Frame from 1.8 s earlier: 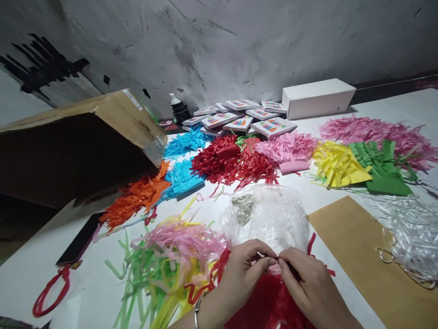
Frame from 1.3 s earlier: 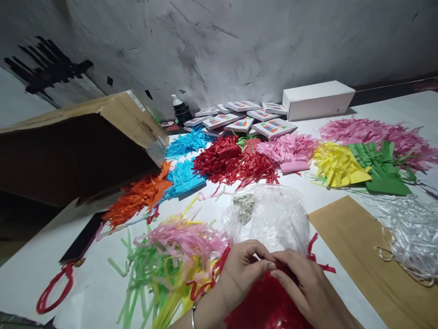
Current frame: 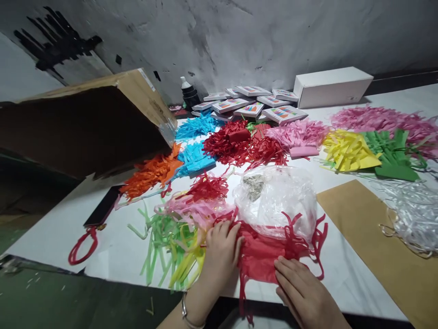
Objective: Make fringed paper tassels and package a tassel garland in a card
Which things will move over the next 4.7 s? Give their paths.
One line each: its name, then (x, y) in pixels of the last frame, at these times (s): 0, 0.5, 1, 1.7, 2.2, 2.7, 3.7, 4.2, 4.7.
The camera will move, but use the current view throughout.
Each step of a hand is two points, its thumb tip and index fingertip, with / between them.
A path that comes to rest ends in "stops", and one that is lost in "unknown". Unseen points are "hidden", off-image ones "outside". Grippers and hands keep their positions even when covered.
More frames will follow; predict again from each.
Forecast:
red fringed paper tassel: (264, 253) (273, 256) (271, 250) (266, 250) (265, 248) (262, 254) (262, 254) (266, 255) (270, 254)
left hand: (243, 240)/(245, 229) (262, 272)/(272, 274) (254, 244)/(256, 249) (263, 262)/(263, 265) (253, 240)/(254, 245) (259, 252)/(259, 258) (259, 250)/(260, 256) (262, 252)/(263, 258) (258, 250)/(261, 253)
right hand: (284, 284)/(274, 273) (292, 281)/(279, 274) (282, 240)/(280, 241) (276, 263)/(268, 264) (275, 244)/(274, 244) (273, 256)/(266, 260) (269, 254)/(265, 259) (278, 258)/(271, 262) (283, 253)/(278, 259)

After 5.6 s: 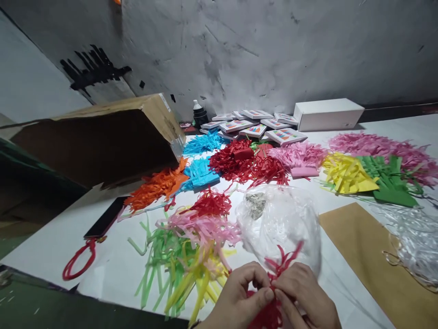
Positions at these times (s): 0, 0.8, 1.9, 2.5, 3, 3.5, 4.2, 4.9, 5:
red fringed paper tassel: (270, 297) (284, 281) (279, 270) (279, 278) (267, 263) (222, 254) (219, 251) stops
stack of blue fringed paper: (200, 174) (200, 174) (200, 174) (200, 174) (200, 174) (200, 174) (200, 175) (191, 192) (190, 191)
left hand: (275, 291)/(268, 297) (269, 231)/(273, 231) (290, 236)/(282, 243) (285, 250)/(285, 254) (268, 252)/(265, 259) (198, 233)/(205, 239) (200, 182)/(200, 178) (169, 162)/(178, 164) (173, 170)/(179, 165)
right hand: (280, 290)/(272, 289) (284, 243)/(284, 259) (290, 246)/(292, 262) (289, 254)/(284, 265) unknown

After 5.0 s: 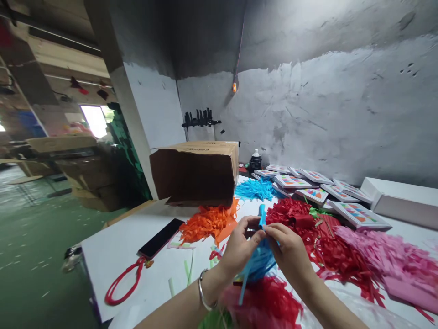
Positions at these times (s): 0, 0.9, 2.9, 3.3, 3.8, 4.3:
stack of blue fringed paper: (259, 251) (268, 268) (260, 208) (257, 221) stops
blue fringed paper tassel: hidden hidden (391, 301) outside hidden hidden
left hand: (265, 229)/(262, 220) (265, 239)/(268, 239) (270, 224)/(269, 211) outside unknown
right hand: (267, 233)/(259, 232) (270, 246)/(264, 251) outside/(436, 307) outside unknown

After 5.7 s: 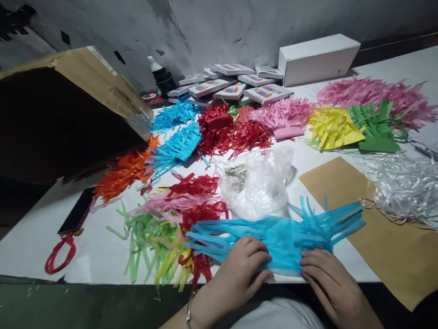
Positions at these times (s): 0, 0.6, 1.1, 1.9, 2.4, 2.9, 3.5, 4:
blue fringed paper tassel: (281, 241) (280, 240) (282, 239) (282, 231) (287, 230) (291, 231) (280, 229) (276, 231)
left hand: (272, 271)/(274, 264) (273, 264)/(273, 265) (271, 258)/(273, 263) (268, 226)/(266, 231) (270, 222)/(265, 226) (270, 221)/(266, 225) (272, 234)/(277, 235) (264, 233)/(264, 238)
right hand: (311, 273)/(301, 270) (295, 261)/(286, 262) (307, 264)/(293, 262) (301, 227)/(301, 230) (304, 244)/(311, 256) (346, 242)/(341, 228) (289, 241)/(281, 235) (292, 231)/(291, 239)

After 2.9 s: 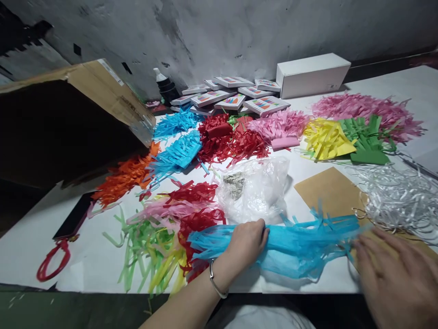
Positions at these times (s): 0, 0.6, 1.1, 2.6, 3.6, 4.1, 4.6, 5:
blue fringed paper tassel: (286, 239) (275, 238) (272, 240) (266, 246) (274, 244) (276, 239) (268, 252) (264, 259)
left hand: (266, 230)/(262, 233) (267, 243)/(272, 243) (260, 241)/(260, 247) (259, 244)/(259, 245) (263, 243)/(262, 245) (276, 257)/(273, 258) (276, 322)/(293, 322) (273, 259)/(270, 255)
right hand: (337, 252)/(332, 238) (283, 250)/(276, 244) (287, 240)/(286, 248) (279, 246)/(273, 250) (287, 238)/(285, 244) (281, 241)/(271, 241) (332, 263)/(314, 247) (284, 269)/(267, 257)

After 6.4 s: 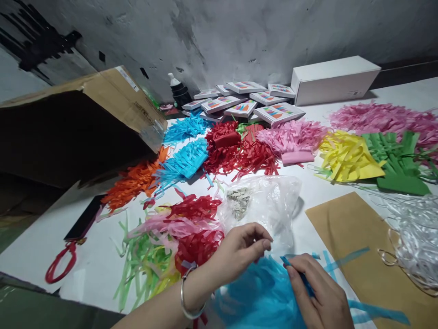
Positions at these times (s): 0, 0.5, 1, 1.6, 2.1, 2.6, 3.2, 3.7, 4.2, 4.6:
blue fringed paper tassel: (270, 285) (261, 303) (259, 312) (255, 318) (245, 320) (196, 249) stops
blue fringed paper sheet: hidden hidden hidden hidden hidden (268, 302) (291, 305) (289, 305) (276, 315) (278, 314)
left hand: (273, 242)/(271, 245) (266, 269)/(261, 275) (263, 285)/(263, 285) (261, 296)/(261, 293) (253, 294)/(249, 308) (148, 247)/(118, 230) (255, 314)/(269, 311) (252, 315)/(264, 318) (253, 301)/(266, 279) (219, 289)/(239, 260)
right hand: (291, 272)/(285, 272) (278, 284)/(273, 293) (271, 296)/(269, 310) (267, 303)/(264, 320) (255, 307)/(251, 315) outside/(270, 310) (321, 328)/(329, 300) outside/(334, 308) outside outside

